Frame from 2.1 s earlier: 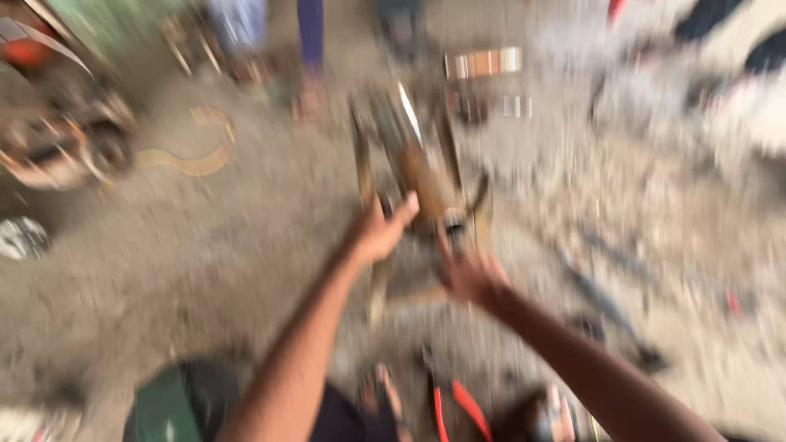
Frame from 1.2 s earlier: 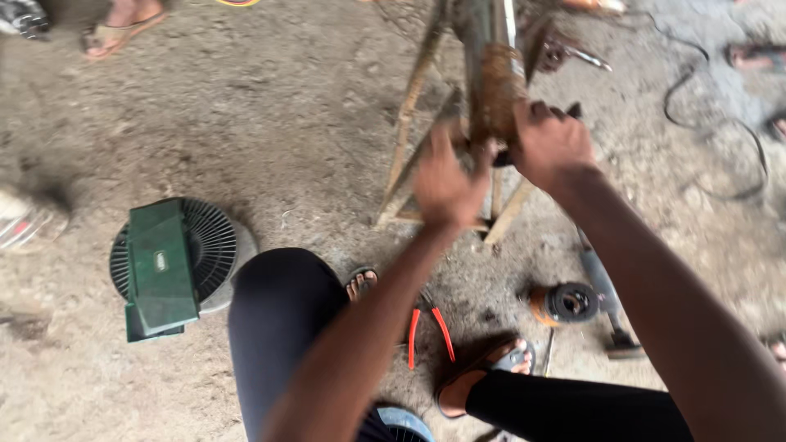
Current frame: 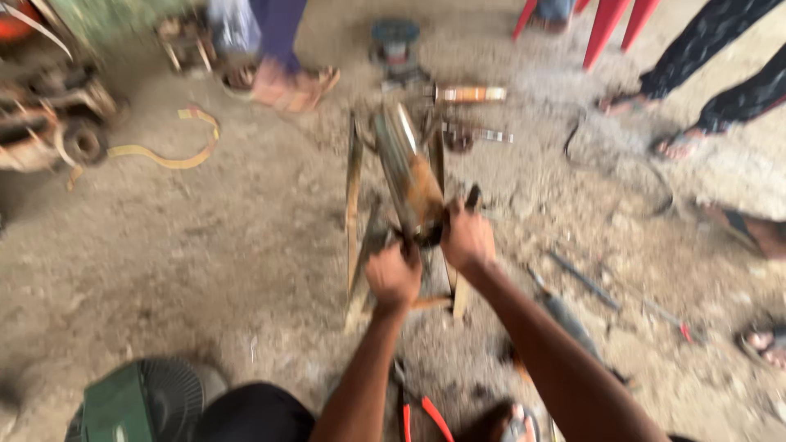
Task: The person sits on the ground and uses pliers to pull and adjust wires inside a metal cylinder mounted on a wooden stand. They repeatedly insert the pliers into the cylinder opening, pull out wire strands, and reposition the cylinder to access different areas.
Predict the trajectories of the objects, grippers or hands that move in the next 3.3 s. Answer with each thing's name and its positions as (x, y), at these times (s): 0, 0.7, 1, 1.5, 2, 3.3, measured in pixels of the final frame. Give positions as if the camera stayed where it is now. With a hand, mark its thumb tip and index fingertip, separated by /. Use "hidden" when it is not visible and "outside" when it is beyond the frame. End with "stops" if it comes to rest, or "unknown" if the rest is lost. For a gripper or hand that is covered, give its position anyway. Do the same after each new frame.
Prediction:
rusty steel cylinder motor casing: (409, 169) (418, 193) (416, 189) (423, 189) (422, 181) (424, 238)
left hand: (415, 243)/(408, 250) (440, 248)/(439, 258) (446, 246)/(441, 249) (431, 249)/(433, 256) (437, 247)/(430, 252) unknown
right hand: (448, 228)/(454, 202) (456, 228)/(452, 207) (458, 219)/(455, 205) (477, 216)/(472, 209) (470, 228)/(477, 231) (442, 262)/(455, 225)

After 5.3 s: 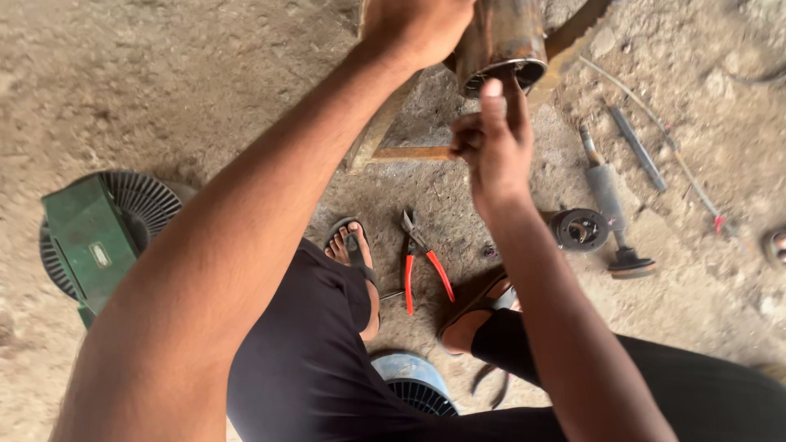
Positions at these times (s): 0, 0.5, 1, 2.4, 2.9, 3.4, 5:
rusty steel cylinder motor casing: (501, 18) (499, 34) (496, 26) (470, 68) (478, 45) (497, 19) outside
right hand: (494, 89)/(493, 78) (462, 57)/(470, 78) (462, 56)/(470, 72) (498, 56)/(500, 80) (494, 51)/(498, 79) (493, 47)/(494, 67) outside/(476, 17)

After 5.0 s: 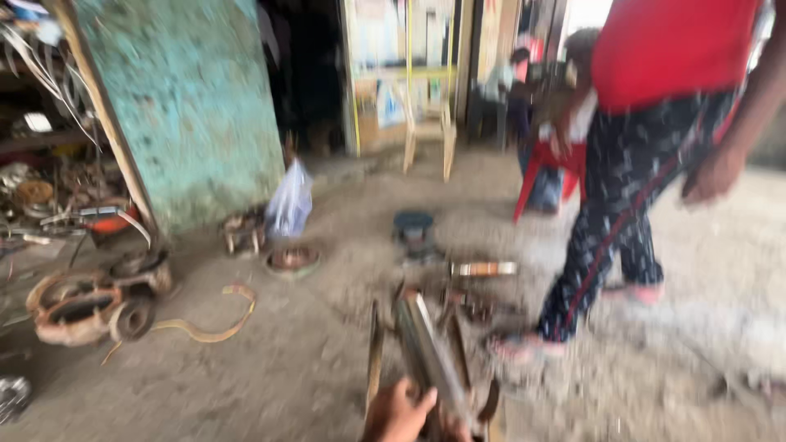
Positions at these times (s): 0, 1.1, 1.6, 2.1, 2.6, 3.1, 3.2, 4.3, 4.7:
rusty steel cylinder motor casing: (430, 362) (417, 365) (421, 373) (425, 372) (427, 370) (425, 381) (424, 381) (445, 425) (453, 423)
left hand: (435, 393)/(413, 391) (440, 401)/(419, 408) stops
right hand: (455, 402)/(444, 414) (458, 430)/outside (461, 428)/outside (469, 430)/outside (451, 436)/outside (454, 433)/outside (455, 430)/outside outside outside

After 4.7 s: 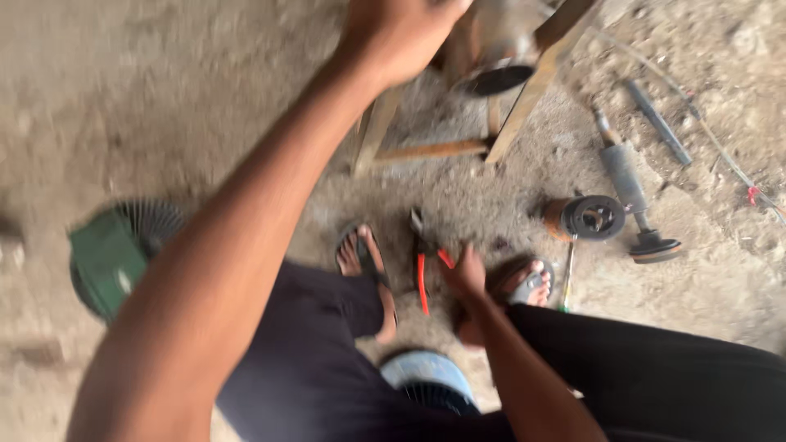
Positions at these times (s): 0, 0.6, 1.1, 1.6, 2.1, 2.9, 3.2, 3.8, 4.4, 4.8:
rusty steel cylinder motor casing: (494, 22) outside outside outside outside stops
red-handled cutting pliers: (430, 255) (423, 262) (492, 222) (495, 162) (491, 145) (488, 134) (490, 136) (486, 144) (489, 131) (489, 129)
left hand: outside (442, 14)/(420, 14) (439, 2)/(422, 2) (440, 3)/outside (454, 132)/(487, 146) (506, 122)/(507, 131) (524, 158)/(486, 143) (505, 157)/(484, 155) (532, 138)/(489, 143) (525, 138)/(491, 140)
right hand: (437, 251)/(462, 233) (419, 270)/(428, 269) (474, 231)/(476, 216) (473, 171)/(477, 154) (471, 147)/(478, 126) (469, 161)/(488, 131) (471, 194)/(487, 157) (471, 211)/(467, 200) (481, 191)/(471, 184) (485, 190)/(478, 185)

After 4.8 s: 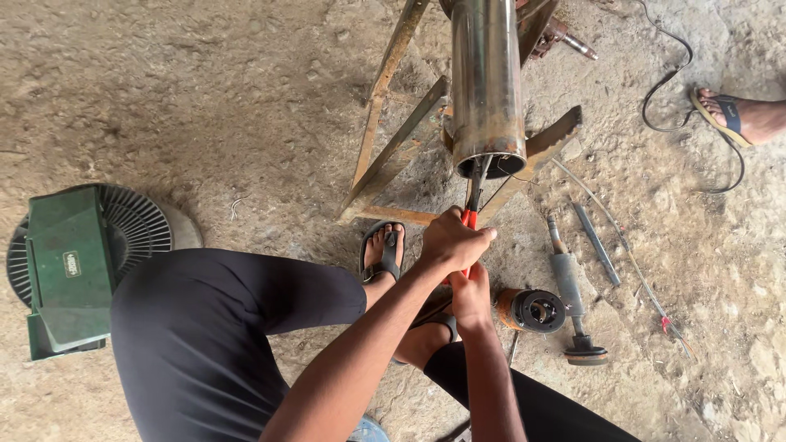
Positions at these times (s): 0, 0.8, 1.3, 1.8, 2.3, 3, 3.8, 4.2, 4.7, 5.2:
left hand: (493, 232)/(465, 226) (506, 233)/(472, 231) (503, 235)/(480, 238) (483, 228)/(464, 228) (493, 228)/(469, 224) (503, 229)/(471, 236) (509, 225)/(476, 228) (510, 230)/(470, 223) (507, 230)/(466, 240) (508, 235)/(466, 233)
right hand: (452, 268)/(446, 262) (455, 257)/(454, 253) (461, 253)/(472, 244) (451, 257)/(442, 258) (439, 248)/(435, 248) (450, 263)/(450, 260) (455, 263)/(446, 271) (458, 259)/(451, 267) (453, 266)/(446, 259) (455, 261)/(454, 259)

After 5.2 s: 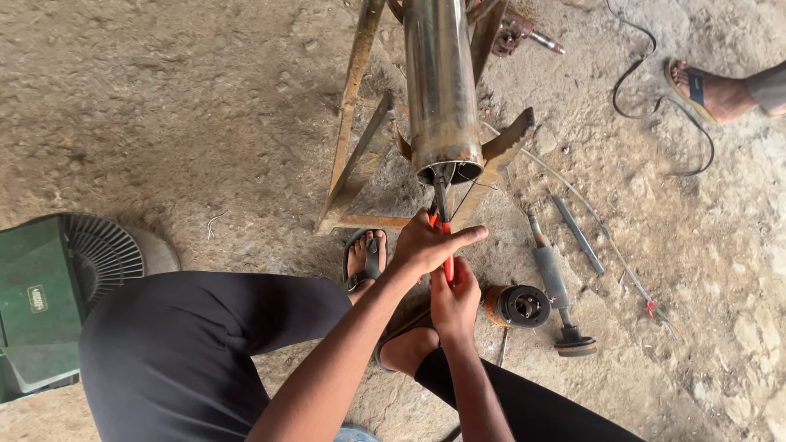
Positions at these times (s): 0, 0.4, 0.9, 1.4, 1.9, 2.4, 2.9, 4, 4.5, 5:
red-handled cutting pliers: (441, 225) (439, 224) (432, 226) (436, 219) (407, 244) (418, 227) (432, 219) (438, 218) (440, 214) (427, 214)
left hand: (482, 234)/(441, 235) (475, 230)/(439, 240) (470, 235)/(438, 244) (469, 220)/(438, 237) (437, 223)/(425, 229) (446, 212)/(434, 223) (466, 212)/(441, 228) (472, 214)/(441, 225) (475, 217)/(443, 220) (461, 219)/(436, 222)
right hand: (433, 263)/(433, 261) (422, 263)/(421, 248) (420, 265)/(423, 262) (425, 252)/(429, 242) (395, 257)/(399, 247) (402, 249)/(412, 241) (414, 250)/(411, 250) (422, 258)/(424, 276) (432, 247)/(428, 253) (407, 248)/(405, 246)

